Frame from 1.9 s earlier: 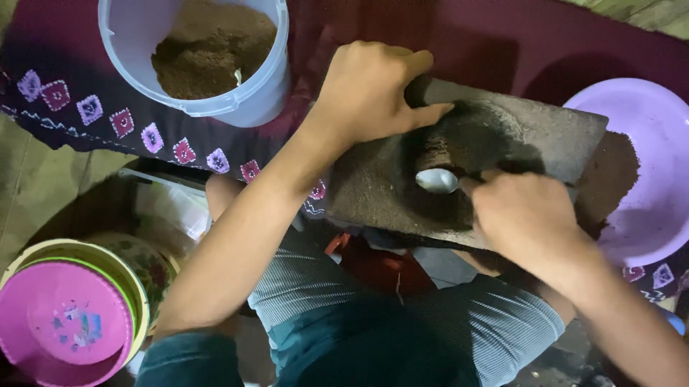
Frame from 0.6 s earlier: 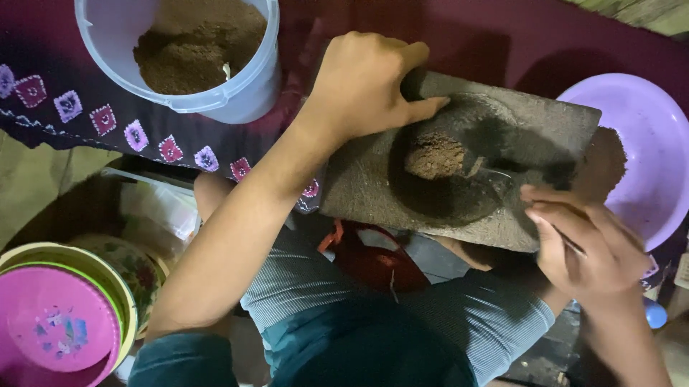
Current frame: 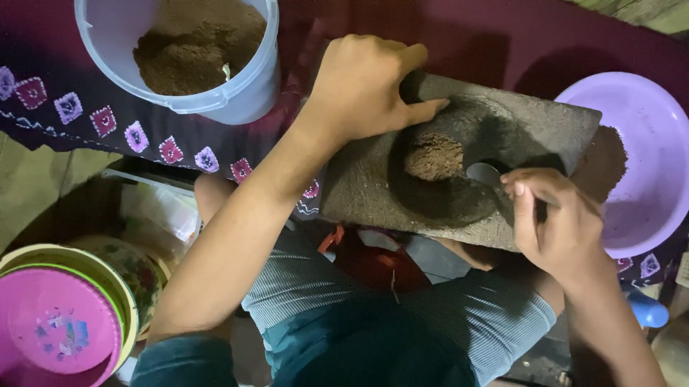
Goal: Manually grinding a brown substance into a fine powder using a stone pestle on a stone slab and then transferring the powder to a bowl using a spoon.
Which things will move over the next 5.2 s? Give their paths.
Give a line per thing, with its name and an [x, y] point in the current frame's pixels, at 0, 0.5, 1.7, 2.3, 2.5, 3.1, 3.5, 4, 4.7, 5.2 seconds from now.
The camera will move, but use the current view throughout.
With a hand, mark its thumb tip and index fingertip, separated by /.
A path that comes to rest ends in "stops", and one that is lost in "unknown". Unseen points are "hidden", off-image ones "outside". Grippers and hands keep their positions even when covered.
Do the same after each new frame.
metal spoon: [506, 183] [545, 169] [524, 190] [502, 191] [515, 176] [482, 175] [468, 177] [467, 178] [476, 175] [491, 169]
right hand: [522, 183]/[527, 183] [562, 168]/[565, 165] [544, 187]/[549, 183] [500, 227]/[509, 218] [508, 191]/[512, 191] [484, 176]/[487, 174] [472, 184]/[471, 183] [472, 186]/[471, 180] [491, 184]/[476, 179] [494, 178]/[489, 171]

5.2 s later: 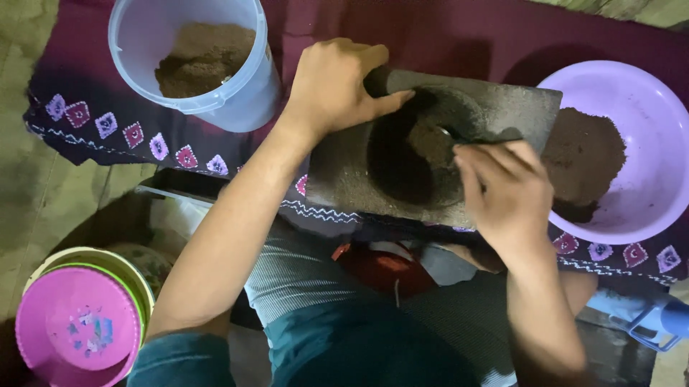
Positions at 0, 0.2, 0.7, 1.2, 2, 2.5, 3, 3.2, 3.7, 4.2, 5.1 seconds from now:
metal spoon: [459, 147] [452, 154] [453, 146] [444, 139] [471, 148] [453, 180] [472, 143] [459, 142] [452, 140] [462, 126] [453, 140]
right hand: [462, 155]/[457, 150] [459, 163]/[454, 160] [460, 159]/[452, 154] [454, 150]/[445, 147] [486, 158]/[464, 157] [461, 177]/[457, 176] [484, 149]/[467, 151] [469, 148]/[461, 146] [474, 150]/[455, 145] [471, 138]/[460, 136] [465, 151]/[456, 152]

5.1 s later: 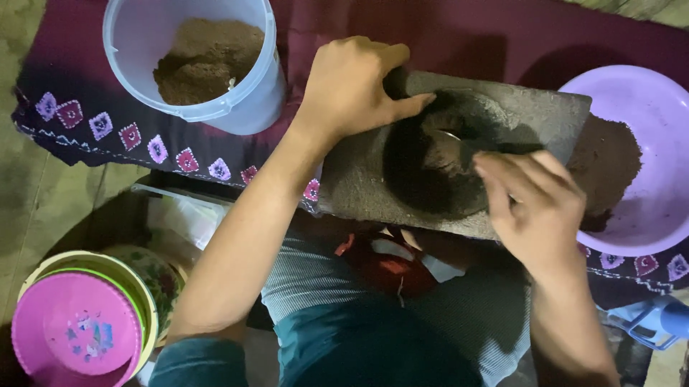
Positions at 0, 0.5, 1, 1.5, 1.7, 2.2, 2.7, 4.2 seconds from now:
metal spoon: [475, 154] [464, 147] [465, 153] [459, 151] [469, 144] [470, 169] [464, 143] [465, 191]
right hand: [488, 167]/[478, 167] [474, 155]/[465, 151] [479, 165]/[469, 160] [470, 157]/[460, 154] [484, 157]/[470, 154] [476, 175]/[472, 164] [484, 157]/[464, 150] [480, 200]/[478, 192]

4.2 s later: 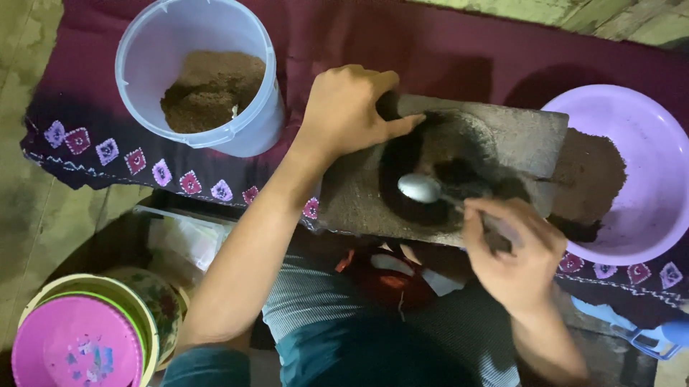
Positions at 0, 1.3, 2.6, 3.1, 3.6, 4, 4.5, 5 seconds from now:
metal spoon: [458, 202] [457, 195] [520, 200] [531, 203] [608, 217] [656, 229] [661, 219] [608, 194]
left hand: [417, 116]/[370, 106] [415, 118]/[375, 105] [418, 120]/[374, 110] [418, 118]/[377, 108] [415, 120]/[383, 104] [416, 123]/[388, 109] [411, 128]/[389, 110] [409, 128]/[387, 100]
right hand: [472, 210]/[470, 204] [457, 194]/[456, 195] [543, 199]/[550, 202] [555, 204]/[562, 206] [639, 223]/[640, 228] [676, 236]/[676, 238] [664, 224]/[666, 227] [621, 187]/[617, 189]

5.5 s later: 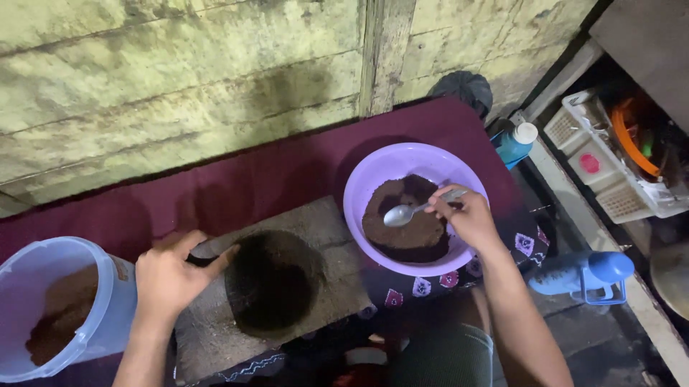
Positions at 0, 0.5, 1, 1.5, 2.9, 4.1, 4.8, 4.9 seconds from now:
metal spoon: [424, 205] [435, 193] [429, 204] [422, 214] [413, 215] [387, 242] [431, 220] [430, 220]
right hand: [430, 201]/[429, 201] [444, 191]/[441, 188] [439, 209]/[441, 203] [441, 234]/[420, 215] [412, 228]/[411, 223] [296, 274]/[289, 272] [438, 227]/[440, 219] [440, 226]/[440, 221]

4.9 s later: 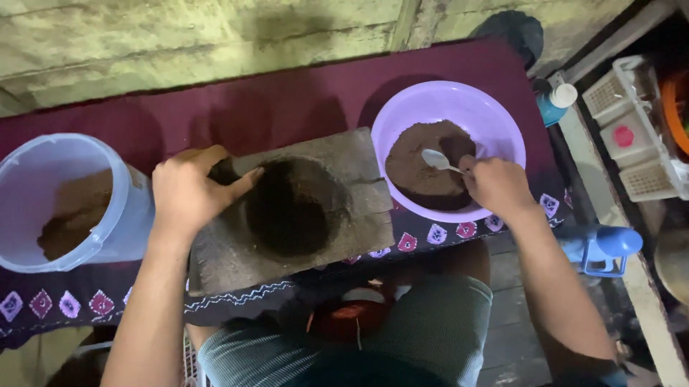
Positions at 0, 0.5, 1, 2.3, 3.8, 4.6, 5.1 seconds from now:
metal spoon: [459, 170] [451, 178] [446, 153] [451, 177] [321, 201] [327, 216] [333, 212]
right hand: [466, 179]/[467, 174] [459, 183]/[457, 188] [451, 163]/[446, 162] [460, 182]/[450, 182] [349, 215]/[340, 204] [335, 212]/[339, 211] [344, 205]/[342, 202]

